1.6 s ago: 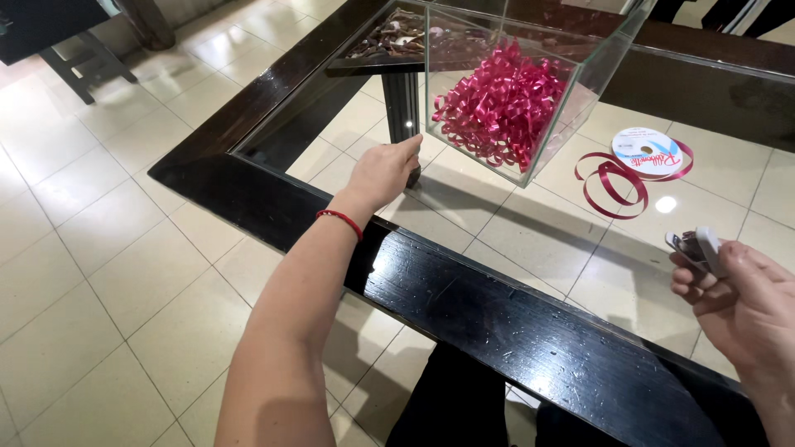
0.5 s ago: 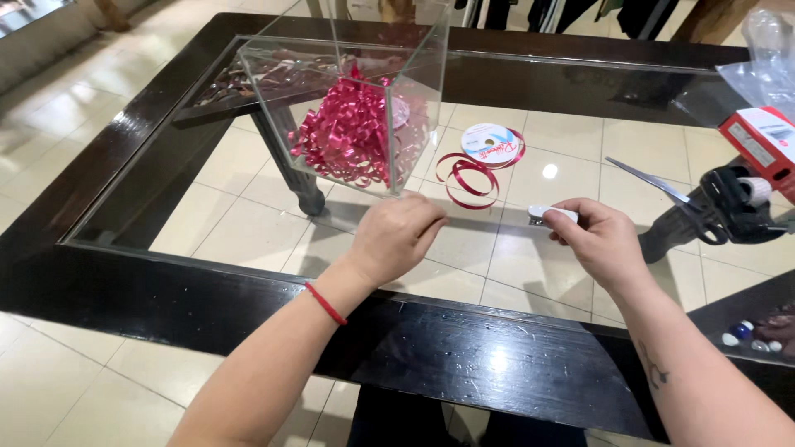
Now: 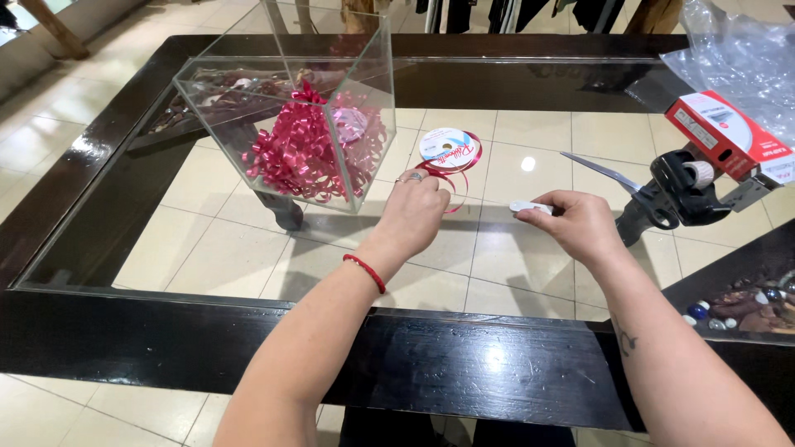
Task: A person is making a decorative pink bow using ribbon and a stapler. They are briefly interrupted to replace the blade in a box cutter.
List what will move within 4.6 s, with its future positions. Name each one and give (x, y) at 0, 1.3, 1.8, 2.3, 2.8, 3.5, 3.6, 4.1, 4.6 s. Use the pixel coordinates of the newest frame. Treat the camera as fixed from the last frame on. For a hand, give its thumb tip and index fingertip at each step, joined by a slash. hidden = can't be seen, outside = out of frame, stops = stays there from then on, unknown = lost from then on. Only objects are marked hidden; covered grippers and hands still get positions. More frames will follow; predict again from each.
pink ribbon strand: (450, 184) (454, 181) (473, 208) (505, 186) (487, 194) (456, 221) (453, 219) (449, 208) (463, 226)
left hand: (439, 202)/(439, 204) (447, 200)/(452, 190) (438, 211)/(446, 209) (390, 205)/(400, 203) (450, 238)/(454, 227) (467, 239)/(468, 246) (455, 216)/(457, 225) (403, 182)/(412, 198) (455, 233)/(473, 223)
right hand: (521, 216)/(532, 206) (458, 214)/(452, 173) (473, 206)/(456, 175) (621, 162)/(601, 153) (519, 188)/(501, 183) (454, 197)/(440, 166) (467, 203)/(452, 175) (480, 248)/(471, 247) (472, 247)/(464, 255)

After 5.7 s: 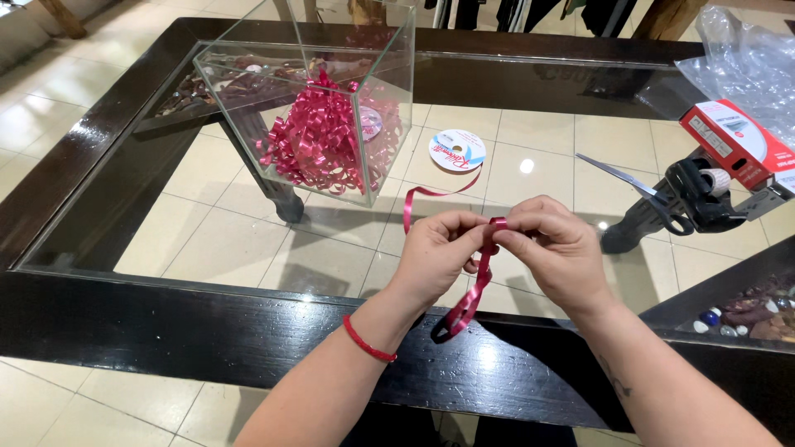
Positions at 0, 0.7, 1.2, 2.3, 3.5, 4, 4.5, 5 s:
pink ribbon strand: (486, 261) (488, 262) (486, 269) (481, 259) (483, 240) (486, 229) (483, 230) (486, 246)
small pink ribbon bow: (494, 230) (492, 230) (481, 234) (467, 222) (482, 256) (484, 261) (487, 262) (476, 240)
left hand: (492, 227)/(496, 225) (483, 230)/(490, 231) (487, 233)/(487, 232) (473, 213)/(471, 210) (489, 255)/(488, 248) (489, 259)/(484, 253) (492, 261)/(486, 257) (484, 238)/(480, 234)
right hand: (494, 235)/(497, 226) (498, 241)/(491, 228) (504, 228)/(501, 219) (482, 253)/(481, 242) (499, 235)/(495, 246) (494, 222)/(491, 218) (493, 220)/(485, 222) (487, 238)/(484, 226)

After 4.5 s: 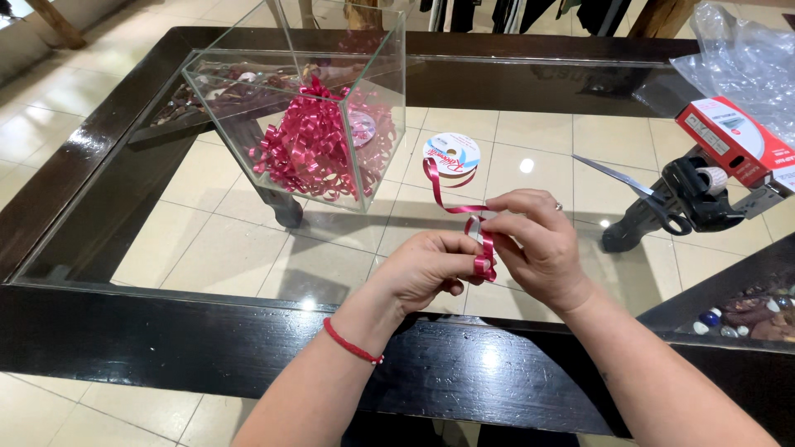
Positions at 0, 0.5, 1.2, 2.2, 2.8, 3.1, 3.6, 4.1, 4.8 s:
pink ribbon strand: (479, 232) (483, 249) (475, 267) (489, 279) (494, 281) (493, 280) (495, 279) (487, 280) (485, 284)
small pink ribbon bow: (484, 264) (473, 242) (471, 241) (479, 246) (486, 240) (488, 238) (487, 239) (477, 243) (469, 238)
left hand: (490, 264)/(483, 259) (481, 241)/(477, 236) (478, 238)/(472, 233) (485, 245)/(480, 239) (479, 244)/(479, 238) (481, 242)/(479, 235) (482, 244)/(478, 239) (482, 244)/(475, 242) (475, 240)/(468, 237)
right hand: (490, 222)/(481, 224) (484, 240)/(480, 228) (481, 242)/(476, 228) (490, 242)/(486, 244) (491, 241)/(484, 247) (485, 238)/(482, 243) (492, 239)/(488, 249) stops

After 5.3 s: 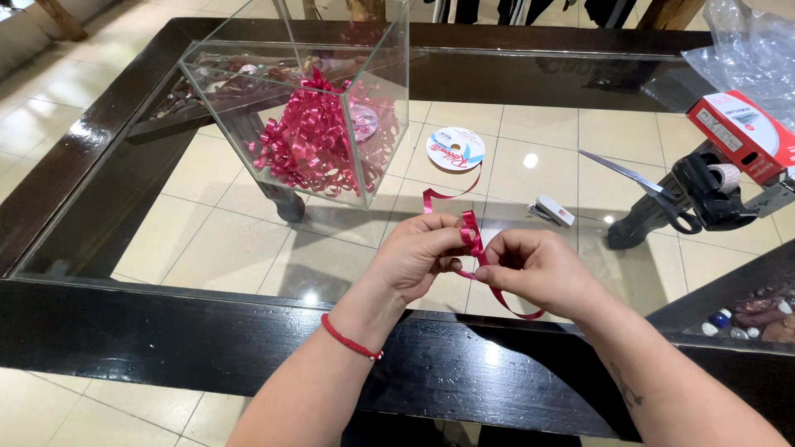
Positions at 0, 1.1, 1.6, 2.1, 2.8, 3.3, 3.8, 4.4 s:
small white stapler: (551, 211) (551, 211) (548, 211) (545, 211) (540, 208) (521, 215) (504, 226) (501, 230)
small pink ribbon bow: (471, 233) (492, 244) (477, 237) (470, 233) stops
left hand: (475, 234)/(468, 232) (485, 245)/(480, 242) (476, 238)/(474, 234) (466, 235)/(468, 228) stops
right hand: (480, 276)/(486, 271) (496, 243)/(492, 244) (517, 211)/(511, 216) (547, 204)/(561, 201) (526, 230)/(547, 194) (529, 205)/(504, 196) (519, 211)/(492, 213) (508, 237)/(493, 216)

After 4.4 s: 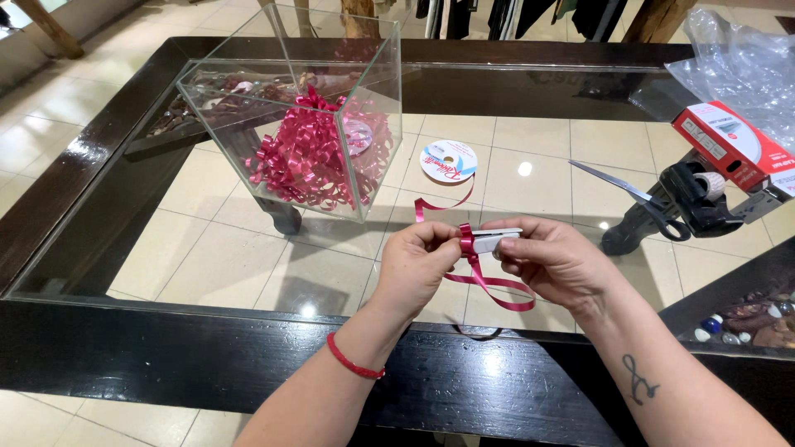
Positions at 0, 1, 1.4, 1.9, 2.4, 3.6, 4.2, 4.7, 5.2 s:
small white stapler: (494, 240) (501, 235) (499, 237) (501, 238) (499, 239) (555, 206) (549, 215) stops
black-handled scissors: (645, 199) (645, 199) (645, 199) (645, 199) (645, 199) (645, 199) (635, 196) (625, 184) (474, 248)
pink ribbon strand: (483, 281) (485, 275) (483, 276) (482, 278) (482, 269) (487, 255) (487, 249) (485, 231) (510, 189)
small pink ribbon bow: (467, 242) (474, 246) (473, 247) (477, 248) (476, 246) (447, 231) (433, 220) (430, 214) (444, 191)
left hand: (463, 243)/(464, 238) (464, 244)/(473, 239) (465, 247)/(473, 240) (467, 247)/(476, 239) (476, 250)/(476, 231) (455, 226)/(461, 226) (443, 219)/(449, 217) (437, 211)/(442, 210) (447, 193)/(445, 184)
right hand: (501, 246)/(486, 226) (498, 253)/(495, 214) (495, 254)/(490, 217) (499, 252)/(493, 221) (492, 250)/(488, 222) (555, 215)/(563, 195) (640, 210)/(635, 197) (627, 191)/(626, 196) (485, 253)/(481, 235)

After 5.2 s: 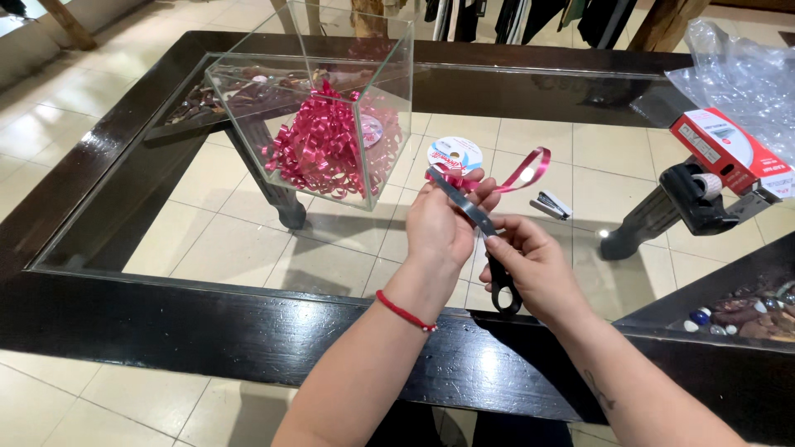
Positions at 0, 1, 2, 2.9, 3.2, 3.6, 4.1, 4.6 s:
black-handled scissors: (482, 223) (471, 227) (459, 235) (584, 172) (649, 180) (652, 194) (643, 206) (637, 205)
pink ribbon strand: (514, 180) (475, 182) (472, 196) (463, 184) (463, 184) (463, 184) (466, 187) (486, 186)
small pink ribbon bow: (452, 181) (414, 153) (422, 156) (402, 95) (347, 52) hidden hidden hidden
left hand: (455, 183)/(452, 175) (409, 149)/(421, 143) (423, 147)/(434, 143) (387, 100)/(406, 92) (321, 15)/(331, 18) (394, 68)/(415, 61) (477, 231)/(476, 229) (484, 201)/(484, 199)
right hand: (489, 238)/(486, 222) (480, 257)/(475, 233) (472, 260)/(454, 251) (584, 198)/(593, 173) (646, 196)/(669, 183) (648, 207)/(668, 197) (650, 214)/(650, 209) (584, 192)/(580, 190)

